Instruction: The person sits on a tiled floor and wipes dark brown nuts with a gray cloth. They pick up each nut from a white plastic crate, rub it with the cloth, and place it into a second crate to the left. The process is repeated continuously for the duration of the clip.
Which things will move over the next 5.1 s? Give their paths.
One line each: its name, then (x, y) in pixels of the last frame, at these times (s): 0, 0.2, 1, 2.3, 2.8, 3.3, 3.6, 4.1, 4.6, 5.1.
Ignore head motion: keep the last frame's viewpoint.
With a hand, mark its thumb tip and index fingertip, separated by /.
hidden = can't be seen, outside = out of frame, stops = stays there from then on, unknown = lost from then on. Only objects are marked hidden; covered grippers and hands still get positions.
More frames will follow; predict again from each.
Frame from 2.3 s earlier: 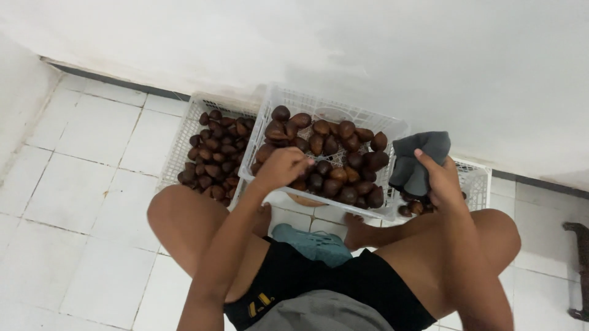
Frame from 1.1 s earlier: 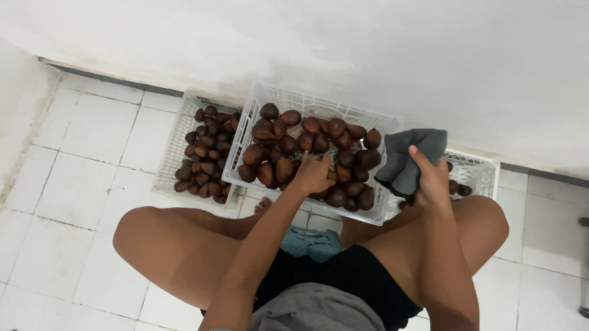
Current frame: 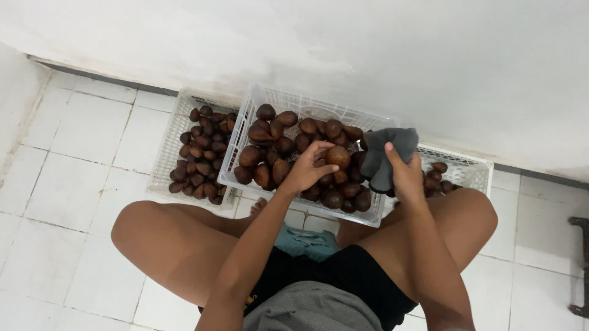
gray cloth: (387, 156) (354, 152) (364, 143) (365, 146) (360, 146) (336, 140) (348, 148) (334, 142) (353, 149) (345, 156)
dark brown nut-like fruit: (338, 157) (338, 158) (336, 160) (330, 158) (326, 149) (329, 162) (328, 157) (323, 161) (345, 155) (330, 151)
left hand: (338, 167)/(334, 146) (342, 168)/(341, 147) (334, 167)/(327, 146) (336, 166)/(328, 147) (333, 163)/(324, 134) (333, 177)/(327, 138) (335, 169)/(329, 143) (326, 165)/(326, 155) (315, 151)/(321, 151) (337, 160)/(329, 143)
right hand: (381, 142)/(386, 145) (351, 165)/(353, 133) (373, 135)/(365, 135) (387, 119)/(372, 130) (373, 134)/(369, 139) (325, 137)/(339, 144) (356, 117)/(354, 136) (325, 142)/(341, 135) (354, 119)/(354, 138) (348, 129)/(343, 143)

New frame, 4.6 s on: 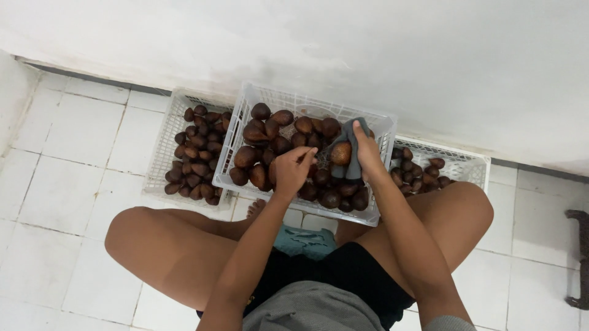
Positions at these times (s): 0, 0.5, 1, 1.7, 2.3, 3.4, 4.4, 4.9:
gray cloth: (350, 147) (342, 154) (322, 146) (324, 153) (367, 140) (351, 151) (350, 155) (333, 154)
dark brown nut-like fruit: (341, 154) (326, 150) (313, 159) (317, 165) (333, 157) (339, 147) (341, 157) (318, 153)
left hand: (311, 150)/(317, 150) (334, 159)/(325, 142) (323, 169)/(312, 143) (329, 170)/(318, 146) (333, 167)/(315, 139) (332, 161)/(326, 136) (331, 163)/(343, 149) (322, 155)/(320, 151)
right hand: (350, 117)/(351, 136) (344, 127)/(339, 142) (310, 149)/(326, 139) (317, 153)/(332, 143) (362, 130)/(363, 135) (349, 120)/(350, 136) (343, 119)/(344, 138) (326, 146)/(330, 137)

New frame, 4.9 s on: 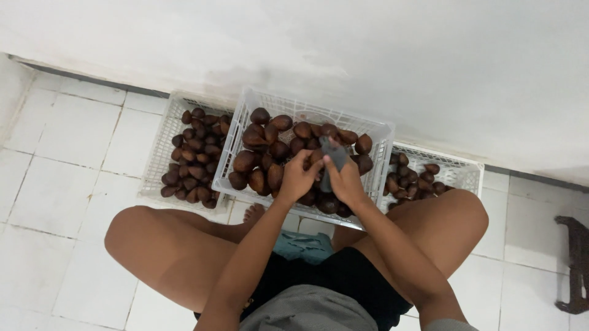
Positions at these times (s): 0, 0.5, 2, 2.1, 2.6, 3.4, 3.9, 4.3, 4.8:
gray cloth: (332, 160) (341, 158) (333, 159) (345, 160) (328, 162) (350, 158) (348, 163) (331, 168) (347, 172)
dark brown nut-like fruit: (318, 159) (333, 162) (321, 167) (330, 168) (317, 173) (324, 162) (343, 158) (318, 170) (336, 178)
left hand: (321, 161)/(319, 156) (334, 170)/(330, 153) (326, 173)/(319, 157) (333, 177)/(326, 160) (321, 173)/(320, 154) (330, 170)/(322, 145) (333, 177)/(333, 156) (323, 173)/(321, 155) (337, 186)/(342, 178)
right hand: (325, 153)/(329, 143) (347, 132)/(336, 142) (320, 150)/(328, 154) (329, 142)/(334, 150) (313, 161)/(326, 148) (363, 132)/(359, 145) (363, 132)/(341, 138) (319, 153)/(319, 155) (334, 140)/(334, 159)

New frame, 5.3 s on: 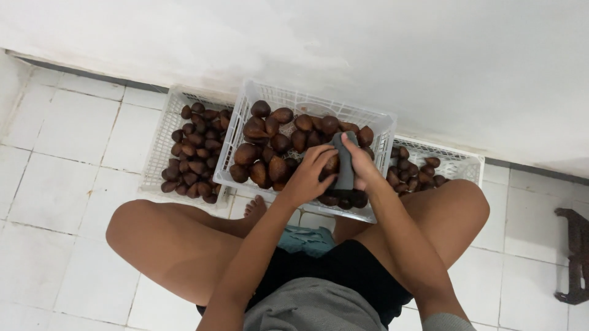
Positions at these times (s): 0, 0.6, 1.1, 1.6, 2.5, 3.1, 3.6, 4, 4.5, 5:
gray cloth: (344, 162) (323, 153) (338, 155) (377, 141) (335, 163) (188, 158) (177, 196) (204, 188) (197, 180) (170, 185)
dark brown nut-like fruit: (330, 163) (310, 158) (322, 147) (324, 148) (260, 146) (164, 139) (161, 179) (202, 171) hidden hidden
left hand: (334, 172)/(340, 151) (315, 148)/(315, 135) (324, 153)/(321, 132) (327, 159)/(316, 137) (262, 163)/(256, 131) (153, 140)/(153, 126) (47, 142)/(49, 121) (60, 126)/(52, 98) (72, 107)/(77, 82) (103, 100)/(133, 112)
right hand: (341, 132)/(334, 148) (308, 168)/(321, 130) (342, 123)/(325, 139) (420, 119)/(393, 109) (346, 132)/(339, 136) (163, 156)/(174, 130) (144, 173)/(187, 177) (201, 168)/(207, 178) (190, 159)/(208, 166) (164, 188)/(167, 173)

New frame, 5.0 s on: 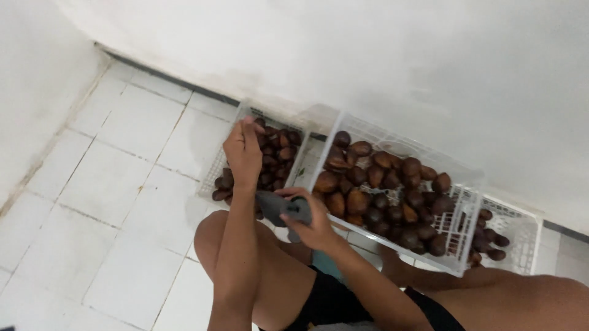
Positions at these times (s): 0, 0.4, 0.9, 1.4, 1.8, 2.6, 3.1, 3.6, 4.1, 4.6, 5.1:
gray cloth: (283, 210) (436, 197) (473, 232) (492, 225) (486, 226) (471, 211) (502, 210) (500, 217) (552, 207) (533, 214) (500, 219)
dark brown nut-like fruit: (442, 205) hidden hidden hidden hidden hidden hidden hidden (455, 208) (477, 207) (467, 220)
left hand: (244, 120)/(263, 134) (349, 164)/(356, 148) (483, 235)/(480, 220) (485, 225)/(487, 218) (492, 224)/(496, 212) (486, 183)/(477, 185) (500, 180)/(489, 183) (530, 210)/(507, 188) (457, 217)/(450, 200) (489, 217)/(469, 192) (486, 232)/(471, 214)
right hand: (277, 212)/(282, 197) (457, 193)/(456, 182) (499, 219)/(491, 208) (496, 236)/(544, 208) (490, 229)/(504, 208) (475, 228)/(476, 213) (546, 257)/(523, 192) (480, 224)/(497, 207) (546, 209)/(565, 203) (557, 212)/(566, 208) (503, 226)/(498, 201)

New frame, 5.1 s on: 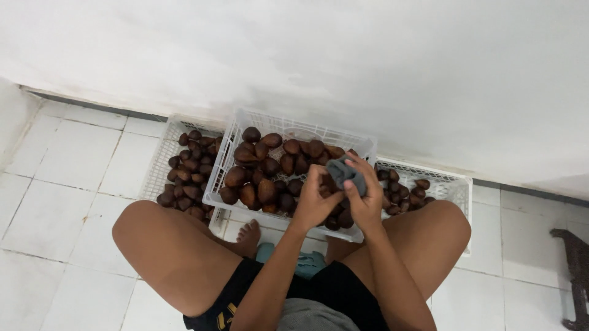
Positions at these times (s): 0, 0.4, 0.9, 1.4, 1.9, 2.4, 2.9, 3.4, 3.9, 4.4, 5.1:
gray cloth: (346, 174) (365, 174) (346, 171) (390, 178) (367, 174) (359, 159) (343, 176) (343, 175) (319, 173) (336, 174) (336, 179)
dark brown nut-like fruit: (329, 182) (348, 181) (339, 187) (344, 168) (335, 167) (350, 178) (328, 175) (325, 178) (302, 173) (318, 171) (316, 170)
left hand: (346, 189)/(334, 176) (349, 185)/(341, 174) (353, 192)/(341, 182) (344, 181)/(336, 153) (334, 174)/(327, 160) (355, 188)/(341, 155) (337, 179)/(322, 160) (335, 183)/(327, 169) (322, 172)/(309, 154) (329, 181)/(323, 158) (325, 183)/(315, 159)
right hand: (346, 179)/(346, 158) (376, 158)/(374, 167) (353, 168)/(343, 164) (424, 152)/(400, 164) (389, 171)/(374, 161) (383, 152)/(355, 143) (363, 162)/(342, 156) (349, 165)/(343, 156) (312, 191)/(318, 162) (343, 172)/(342, 152) (342, 178)/(342, 159)

